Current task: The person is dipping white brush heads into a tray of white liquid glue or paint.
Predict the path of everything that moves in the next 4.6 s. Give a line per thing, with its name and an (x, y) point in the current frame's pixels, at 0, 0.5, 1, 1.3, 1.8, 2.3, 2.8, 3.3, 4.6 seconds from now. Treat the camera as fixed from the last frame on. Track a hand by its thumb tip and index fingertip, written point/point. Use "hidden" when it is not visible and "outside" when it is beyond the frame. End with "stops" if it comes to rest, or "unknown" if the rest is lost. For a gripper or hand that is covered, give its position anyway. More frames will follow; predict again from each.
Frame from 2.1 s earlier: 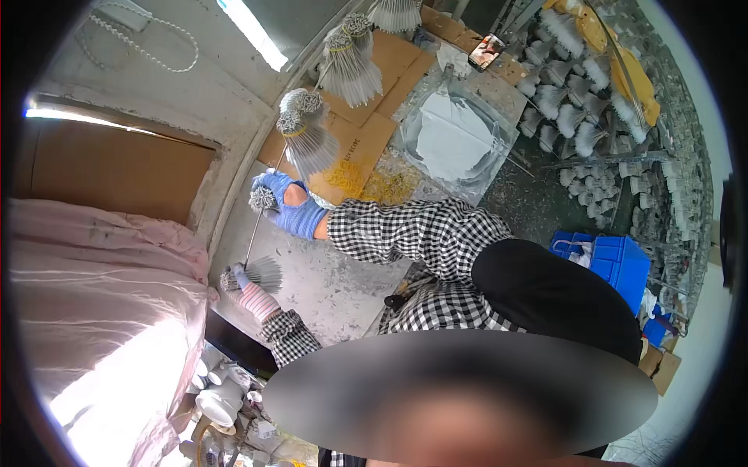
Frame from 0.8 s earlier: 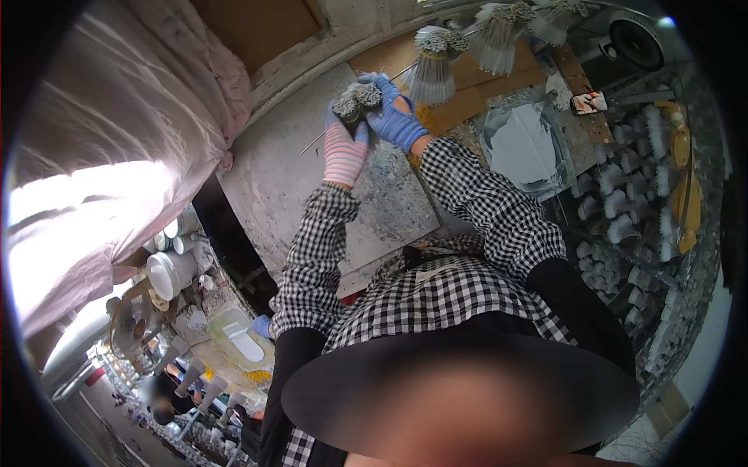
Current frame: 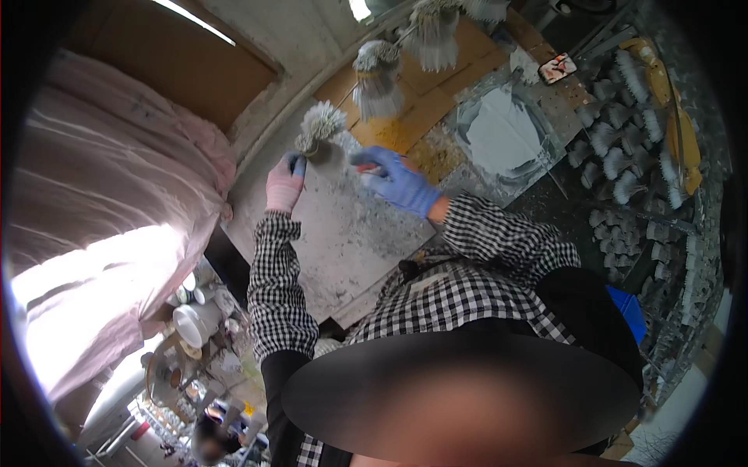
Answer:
metal rod hung with white brush bundles: (376, 68) (347, 58) (318, 53) (331, 45) (321, 112) (469, 219) (583, 283) (630, 260) (637, 243)
banded bundle of white brushes: (310, 142) (266, 154) (223, 168) (235, 159) (221, 247) (313, 290) (480, 318) (609, 267) (627, 209)
banded bundle of white brushes: (323, 123) (323, 123) (260, 140) (273, 131) (245, 224) (383, 352) (546, 393) (647, 292) (640, 221)
left hand: (302, 158)/(300, 158) (260, 167)/(260, 167) (212, 175)/(214, 181) (222, 171)/(221, 178) (209, 256)/(210, 252) (266, 255)/(261, 259) (438, 284)/(434, 277) (597, 257)/(594, 253) (640, 212)/(638, 205)
right hand: (368, 178)/(360, 153) (440, 6)/outside outside outside (404, 49)/(396, 53) (572, 206)/(566, 198) (636, 324)/(632, 323) (653, 285)/(653, 280) (641, 275)/(645, 270)

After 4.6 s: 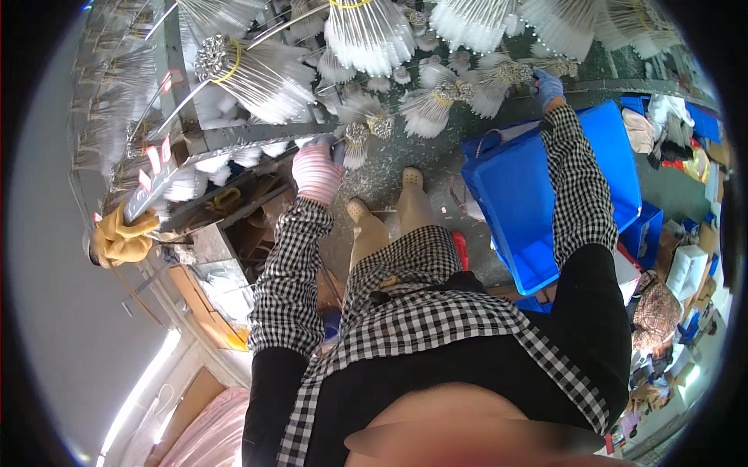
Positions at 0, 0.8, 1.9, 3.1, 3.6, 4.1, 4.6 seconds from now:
metal rod hung with white brush bundles: (450, 96) (444, 91) (448, 89) (446, 86) (444, 87) (435, 90) (452, 82)
banded bundle of white brushes: (356, 135) (357, 124) hidden (356, 123) (352, 125) (344, 124) (340, 120)
banded bundle of white brushes: (378, 123) (379, 112) hidden (371, 111) (367, 112) (360, 115) (357, 112)
left hand: (340, 148)/(332, 145) (329, 137)/(327, 129) (325, 138)/(320, 133) (328, 138)/(325, 131) (323, 139)/(318, 133) (322, 137)/(319, 132) (324, 132)/(315, 131)
right hand: (534, 81)/(533, 67) (534, 68)/(533, 70) (343, 129)/(344, 119) (367, 136)/(392, 106) (363, 138)/(383, 109) (444, 113)/(457, 93) (477, 73)/(479, 64)

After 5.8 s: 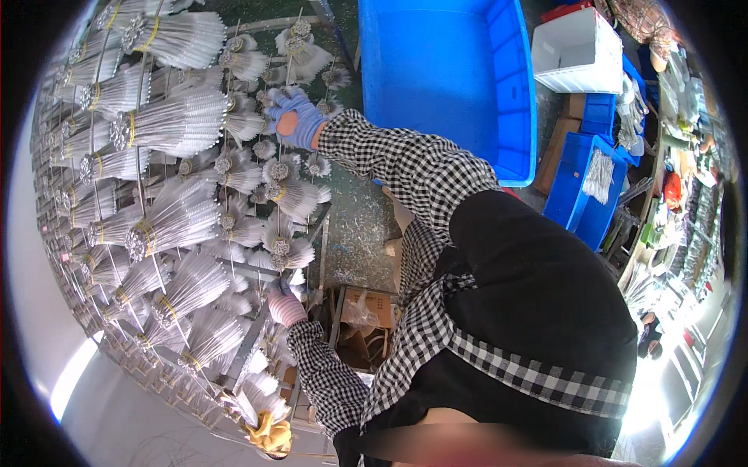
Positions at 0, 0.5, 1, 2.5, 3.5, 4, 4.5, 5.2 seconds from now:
metal rod hung with white brush bundles: (280, 158) (275, 162) (279, 164) (279, 174) (280, 158) (277, 170) (279, 177) (267, 171)
banded bundle of white brushes: (280, 258) (281, 260) (281, 256) (285, 254) (290, 251) (292, 249) (283, 247) (272, 244)
banded bundle of white brushes: (280, 242) (279, 245) (282, 240) (282, 237) (270, 234) (280, 247) (278, 226) (268, 225)
left hand: (283, 277)/(279, 281) (282, 278)/(278, 284) (283, 278)/(278, 279) (284, 276)/(281, 279) (286, 278)/(285, 275) (288, 275)/(287, 273) (284, 276)/(277, 272) (274, 275)/(268, 269)
right hand: (276, 125)/(268, 110) (278, 136)/(263, 124) (284, 213)/(262, 204) (280, 198)/(269, 190) (282, 262)/(278, 256) (289, 251)/(271, 245) (291, 203)/(291, 201) (274, 191)/(275, 191)

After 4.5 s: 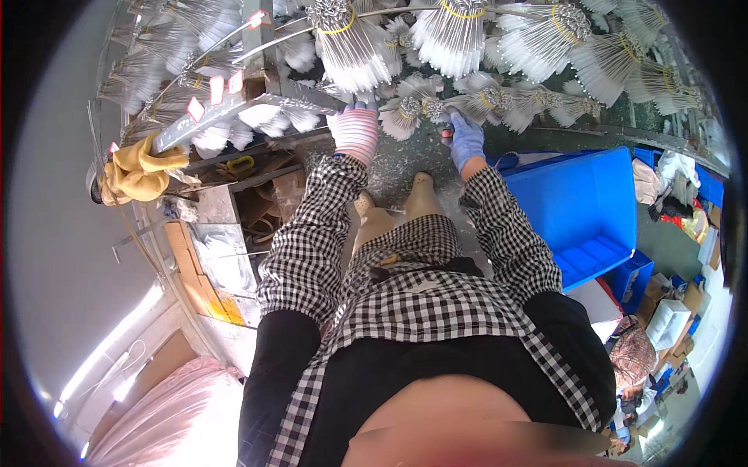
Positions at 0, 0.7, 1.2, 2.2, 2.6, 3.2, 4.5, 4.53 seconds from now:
metal rod hung with white brush bundles: (485, 103) (497, 95) (500, 96) (507, 93) (507, 91) (491, 97) (502, 99) (532, 110)
banded bundle of white brushes: (406, 111) (416, 100) (421, 98) (426, 90) (420, 87) (406, 100) (401, 108) (432, 106)
banded bundle of white brushes: (430, 104) (441, 97) (445, 96) (455, 88) (447, 85) (431, 95) hidden hidden
left hand: (369, 118)/(367, 107) (376, 108)/(378, 99) (378, 108)/(383, 93) (377, 96)/(385, 80) (377, 91)/(377, 85) (373, 99)/(371, 98) (371, 124)/(370, 114) (377, 128)/(377, 114)
right hand: (453, 113)/(449, 110) (462, 94)/(461, 94) (455, 102)/(462, 92) (469, 88)/(471, 89) (470, 84)/(468, 87) (453, 93)/(451, 95) (434, 114)/(430, 103) (441, 107)/(437, 102)

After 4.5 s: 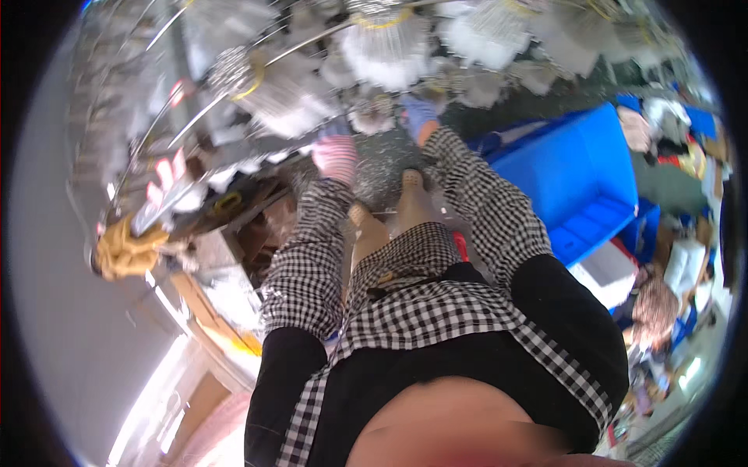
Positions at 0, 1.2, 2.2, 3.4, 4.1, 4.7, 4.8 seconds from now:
metal rod hung with white brush bundles: (462, 79) (433, 84) (436, 96) stops
left hand: (323, 156)/(319, 143) (356, 254)/(351, 248) (338, 265)/(332, 260) (321, 281)/(318, 273) (333, 259)/(329, 253) (362, 270)/(358, 266) (363, 278)/(357, 272)
right hand: (377, 112)/(373, 108) (381, 105)/(379, 106) (245, 214)/(225, 193) (166, 177)/(155, 162) outside outside outside

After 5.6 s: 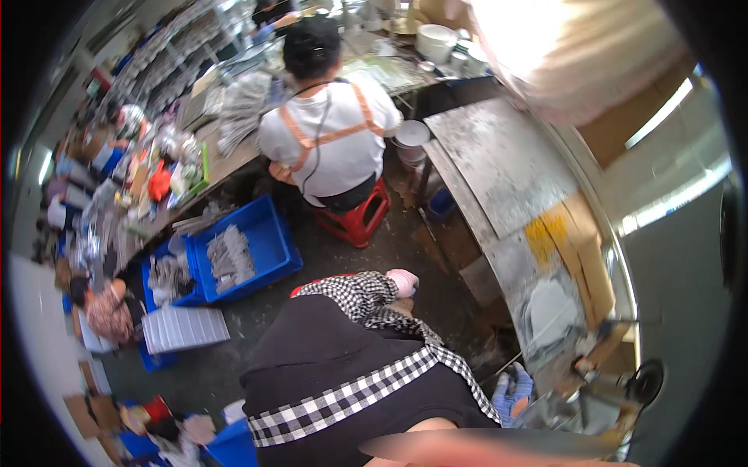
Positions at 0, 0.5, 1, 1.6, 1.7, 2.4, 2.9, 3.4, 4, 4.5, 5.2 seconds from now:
small clear bottle: hidden hidden hidden hidden hidden hidden hidden (292, 58) (288, 56) (226, 57) (263, 149)
left hand: (412, 291)/(416, 287) (350, 304)/(349, 302) (345, 345)/(346, 349) (254, 294)/(256, 293) (252, 293)/(254, 292) (246, 286)/(249, 289) (230, 237)/(233, 240) (231, 231)/(233, 235) (231, 227)/(234, 230) (228, 223)/(228, 224) (262, 147)/(282, 145)
right hand: (506, 378)/(516, 368) (478, 249)/(473, 237) (347, 213)/(335, 206) (219, 182)/(217, 179) (215, 174)/(213, 170) (214, 86)/(213, 81) (282, 43)/(277, 40) (290, 54)/(286, 49) (290, 47)/(288, 42) (234, 45)/(226, 41) (260, 134)/(255, 130)

